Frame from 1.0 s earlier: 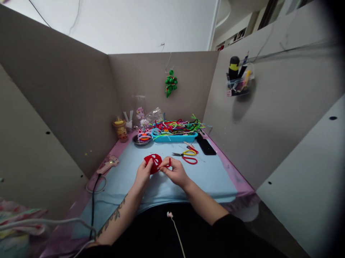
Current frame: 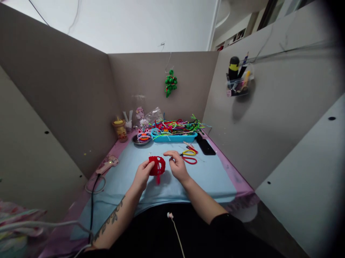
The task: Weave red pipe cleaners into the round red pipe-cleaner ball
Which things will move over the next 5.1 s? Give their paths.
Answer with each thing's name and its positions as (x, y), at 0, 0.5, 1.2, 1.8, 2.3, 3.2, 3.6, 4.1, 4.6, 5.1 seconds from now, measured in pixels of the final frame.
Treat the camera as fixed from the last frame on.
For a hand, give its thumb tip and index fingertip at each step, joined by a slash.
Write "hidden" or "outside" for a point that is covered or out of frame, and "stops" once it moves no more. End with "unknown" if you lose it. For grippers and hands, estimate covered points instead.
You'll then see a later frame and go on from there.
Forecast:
left hand: (156, 161)/(157, 162) (160, 164)/(162, 166) (160, 164)/(161, 162) (156, 161)/(159, 160) (157, 161)/(159, 160) (157, 161)/(160, 161) (158, 162)/(159, 162) (158, 161)/(161, 160) (158, 163)/(161, 161) (162, 166)/(162, 165)
right hand: (169, 159)/(162, 156) (161, 164)/(161, 165) (161, 161)/(161, 160) (162, 160)/(160, 160) (161, 164)/(159, 165) (161, 164)/(160, 166) (160, 168)/(161, 170) (162, 154)/(161, 155) (160, 161)/(161, 163) (162, 160)/(162, 164)

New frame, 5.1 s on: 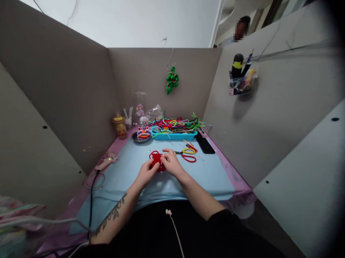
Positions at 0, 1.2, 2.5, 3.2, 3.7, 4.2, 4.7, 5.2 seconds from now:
left hand: (161, 164)/(161, 163) (160, 168)/(159, 168) (158, 162)/(158, 162) (157, 161)/(158, 163) (152, 157)/(152, 157) (154, 158)/(153, 158) stops
right hand: (161, 158)/(161, 162) (163, 158)/(162, 161) (160, 160)/(158, 163) (160, 158)/(159, 160) (158, 162)/(156, 161) (159, 163)/(156, 162) (158, 167)/(155, 167) (161, 163)/(158, 161)

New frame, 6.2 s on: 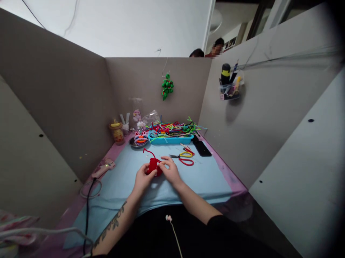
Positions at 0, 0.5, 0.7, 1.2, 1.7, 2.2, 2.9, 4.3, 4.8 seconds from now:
right hand: (160, 164)/(159, 166) (159, 159)/(158, 160) (158, 160)/(158, 162) (160, 159)/(161, 160) (158, 167)/(156, 167) stops

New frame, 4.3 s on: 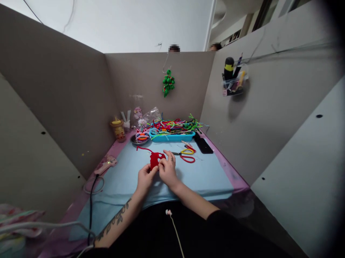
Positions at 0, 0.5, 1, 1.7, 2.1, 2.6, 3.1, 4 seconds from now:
left hand: (158, 166)/(158, 166) (158, 165)/(158, 166) (159, 166)/(158, 167) (157, 165)/(156, 168) (156, 165)/(156, 165) (157, 165)/(157, 167) (156, 165)/(153, 161) (160, 167)/(158, 161)

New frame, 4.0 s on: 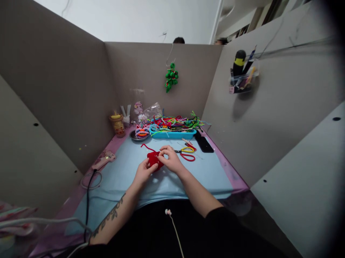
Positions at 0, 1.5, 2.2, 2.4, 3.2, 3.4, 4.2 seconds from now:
red pipe-cleaner ball: (155, 161) (156, 168) (154, 163) stops
left hand: (159, 164)/(157, 158) (158, 169)/(156, 169) (157, 164)/(156, 163) (156, 164)/(155, 162) (154, 161)/(154, 160) (155, 162)/(155, 161) (157, 163)/(156, 162)
right hand: (159, 157)/(159, 159) (158, 160)/(153, 160) (162, 154)/(157, 153) (161, 157)/(154, 157) (156, 166)/(151, 163) (155, 166)/(151, 164) (159, 165)/(155, 166)

